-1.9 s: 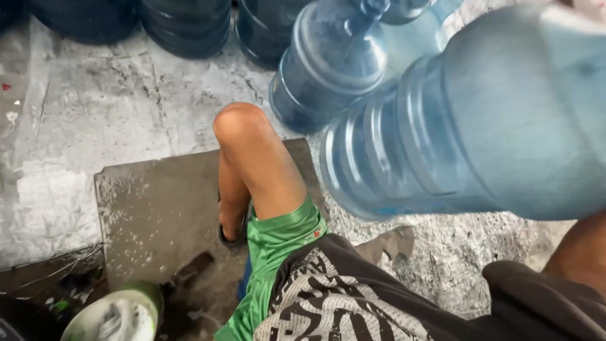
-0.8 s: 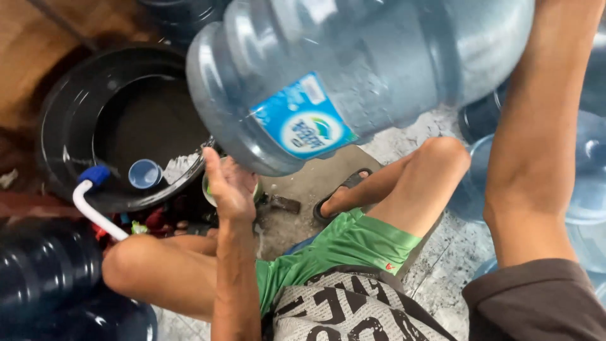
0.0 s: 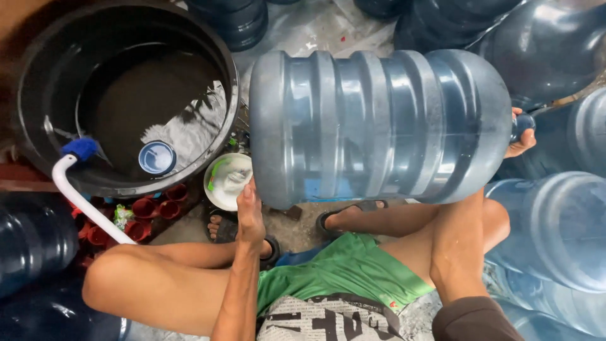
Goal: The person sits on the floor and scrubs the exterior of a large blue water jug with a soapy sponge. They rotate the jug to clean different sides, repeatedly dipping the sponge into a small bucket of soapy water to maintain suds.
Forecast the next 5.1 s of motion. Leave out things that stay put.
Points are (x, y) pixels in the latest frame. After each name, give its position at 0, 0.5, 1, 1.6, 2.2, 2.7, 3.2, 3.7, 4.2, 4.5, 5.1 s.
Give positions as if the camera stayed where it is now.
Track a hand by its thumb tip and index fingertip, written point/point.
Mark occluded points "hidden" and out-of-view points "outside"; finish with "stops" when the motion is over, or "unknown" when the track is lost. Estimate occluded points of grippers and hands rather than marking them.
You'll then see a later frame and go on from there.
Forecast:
large blue water jug: (381, 128) (388, 135) (371, 126) (374, 120) (386, 125) (377, 136) (369, 128) (369, 127) (399, 120) (411, 115) (407, 121)
dark rectangular scrub brush: (289, 212) (289, 212) (289, 212) (289, 212) (272, 176) (260, 176) (248, 177) (236, 177) (394, 101) (417, 116) (415, 61)
left hand: (245, 185)/(265, 163) (260, 174)/(268, 165) (237, 187)/(242, 183) (272, 186)/(273, 182) (273, 190)/(264, 178) (240, 187)/(232, 186) (238, 185)/(234, 173) (241, 178)/(236, 170) (395, 115)/(387, 75) (416, 111)/(420, 82) (413, 90)/(418, 64)
right hand: (526, 126)/(515, 112) (551, 129)/(545, 109) (429, 95)/(445, 83) (440, 102)/(455, 89) (469, 128)/(478, 109) (448, 137)/(456, 112) (422, 120)/(433, 98) (426, 116)/(446, 96) (458, 106)/(469, 97) (471, 105)/(481, 97) (468, 114)/(480, 107)

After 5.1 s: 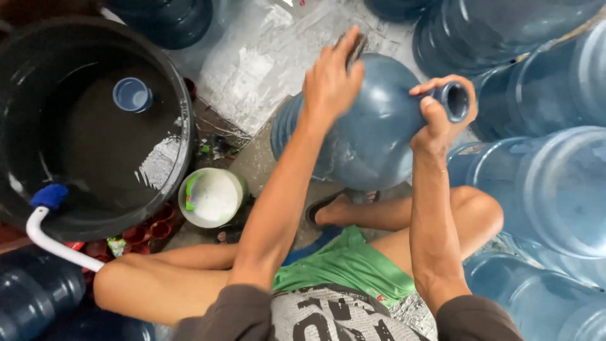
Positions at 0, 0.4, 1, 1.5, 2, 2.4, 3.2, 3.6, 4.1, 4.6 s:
large blue water jug: (358, 123) (357, 123) (351, 131) (357, 134) (366, 128) (364, 134) (353, 142) (353, 136) (339, 123) (303, 135)
dark rectangular scrub brush: (354, 49) (362, 111) (307, 121) (336, 150) (338, 113) (358, 115) (346, 74) (333, 84) (318, 159) (213, 172)
left hand: (362, 81)/(361, 48) (375, 116)/(378, 79) (327, 143)/(294, 96) (359, 168)/(318, 112) (373, 127)/(329, 83) (389, 131)/(357, 80) (373, 95)/(357, 82) (358, 101)/(338, 90) (338, 144)/(309, 123) (217, 158)/(220, 146)
right hand: (422, 107)/(438, 93) (444, 108)/(458, 94) (436, 120)/(451, 106) (463, 123)/(476, 109) (460, 121)/(475, 112) (460, 138)/(474, 126) (443, 143)/(454, 125) (453, 131)/(463, 116) (432, 108)/(438, 100) (355, 102)/(367, 95)

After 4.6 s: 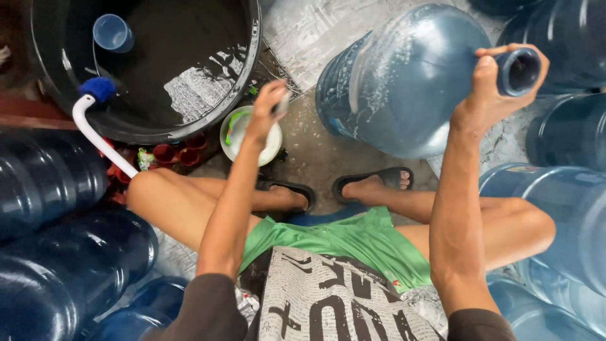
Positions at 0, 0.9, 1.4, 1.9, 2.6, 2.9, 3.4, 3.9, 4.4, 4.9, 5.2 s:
large blue water jug: (407, 83) (338, 73) (349, 78) (366, 95) (354, 97) (349, 98) (351, 98) (350, 89) (353, 71) (353, 70) (396, 89)
dark rectangular scrub brush: (280, 104) (259, 154) hidden hidden hidden hidden hidden hidden hidden hidden hidden
soapy gray-white sponge: hidden hidden (251, 126) (254, 138) (254, 136) (263, 142) (249, 138) (319, 87) (331, 12) (325, 30) (376, 96)
left hand: (287, 92)/(290, 82) (265, 139)/(261, 133) (246, 120)/(248, 120) (232, 132)/(246, 124) (259, 136)/(245, 132) (280, 155)/(262, 132) (243, 133)/(248, 124) (306, 89)/(303, 59) (353, 19)/(333, 2) (333, 37)/(327, 13) (387, 88)/(376, 56)
right hand: (489, 58)/(507, 53) (367, 29)/(393, 16) (371, 36)/(397, 23) (390, 60)/(416, 47) (380, 68)/(408, 50) (378, 67)/(406, 48) (373, 67)/(401, 47) (374, 51)/(389, 39) (356, 51)/(372, 33) (362, 51)/(381, 33) (498, 55)/(532, 51)

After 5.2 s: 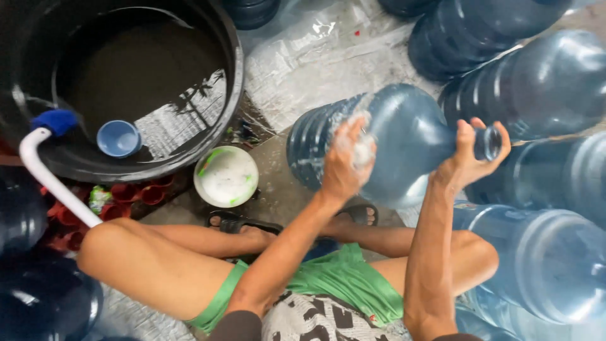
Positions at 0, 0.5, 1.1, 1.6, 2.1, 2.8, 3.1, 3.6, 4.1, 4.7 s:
large blue water jug: (377, 144) (390, 160) (384, 149) (388, 140) (385, 137) (390, 147) (389, 147) (391, 132) (387, 135) (380, 130)
soapy gray-white sponge: (361, 150) (383, 114) (403, 111) (388, 93) (375, 82) (392, 157) (395, 160) (406, 153) (406, 82) (399, 185)
left hand: (369, 143)/(361, 117) (397, 123)/(395, 114) (404, 119)/(408, 102) (397, 88)/(402, 79) (379, 82)/(388, 74) (404, 130)/(414, 119) (411, 137)/(420, 133) (419, 135)/(428, 130) (416, 105)/(419, 90) (409, 161)/(423, 146)
right hand: (458, 126)/(480, 125) (487, 153)/(495, 144) (477, 130)/(488, 127) (477, 119)/(485, 115) (466, 116)/(475, 114) (482, 136)/(491, 131) (484, 133)/(495, 129) (478, 108)/(487, 108) (468, 105)/(479, 105) (468, 100)/(478, 101)

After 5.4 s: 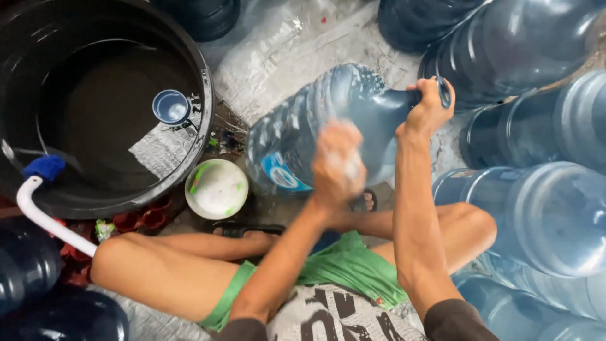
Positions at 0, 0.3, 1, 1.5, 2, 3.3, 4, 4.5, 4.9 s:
large blue water jug: (331, 131) (335, 129) (333, 124) (334, 139) (326, 125) (335, 128) (323, 137) (330, 130) (325, 120)
soapy gray-white sponge: (350, 164) (330, 101) (314, 132) (328, 102) (361, 169) (334, 166) (272, 115) (323, 129) (327, 138)
left hand: (348, 139)/(352, 124) (339, 108)/(337, 91) (324, 133)/(319, 111) (334, 118)/(332, 97) (360, 138)/(362, 112) (337, 138)/(327, 116) (277, 97)/(257, 77) (326, 114)/(316, 99) (328, 125)/(314, 103)
right hand: (421, 87)/(432, 85) (430, 91)/(437, 94) (420, 108)/(433, 105) (424, 122)/(432, 118) (403, 107)/(414, 104) (426, 100)/(433, 101) (381, 122)/(393, 109) (425, 98)/(427, 101) (418, 91)/(424, 92)

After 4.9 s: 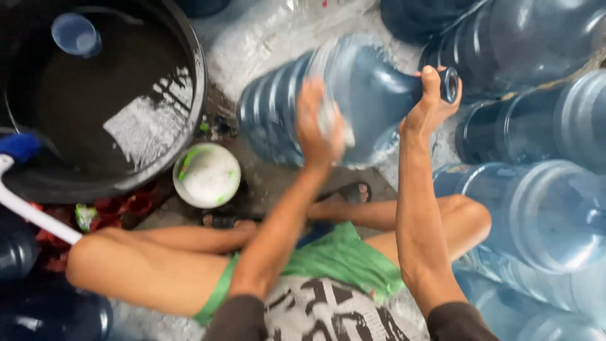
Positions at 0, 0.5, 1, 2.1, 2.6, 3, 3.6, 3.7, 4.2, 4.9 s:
large blue water jug: (331, 102) (336, 117) (340, 122) (339, 137) (349, 127) (346, 124) (357, 106) (358, 107) (344, 131) (341, 112)
soapy gray-white sponge: (333, 121) (330, 76) (363, 128) (333, 61) (355, 129) (336, 66) (341, 150) (341, 155) (339, 75) (317, 73)
left hand: (335, 108)/(321, 83) (335, 82)/(322, 70) (368, 104)/(361, 82) (346, 73)/(333, 62) (350, 117)/(352, 100) (339, 77)/(337, 76) (350, 132)/(337, 106) (349, 142)/(331, 116) (344, 72)/(344, 55) (318, 83)/(316, 65)
right hand: (433, 74)/(438, 76) (428, 94)/(436, 91) (419, 107)/(429, 101) (423, 113)/(434, 105) (462, 108)/(463, 105) (461, 106)/(462, 101) (476, 93)/(470, 97) (474, 100)/(467, 102) (460, 106)/(465, 109) (450, 99)/(457, 106)

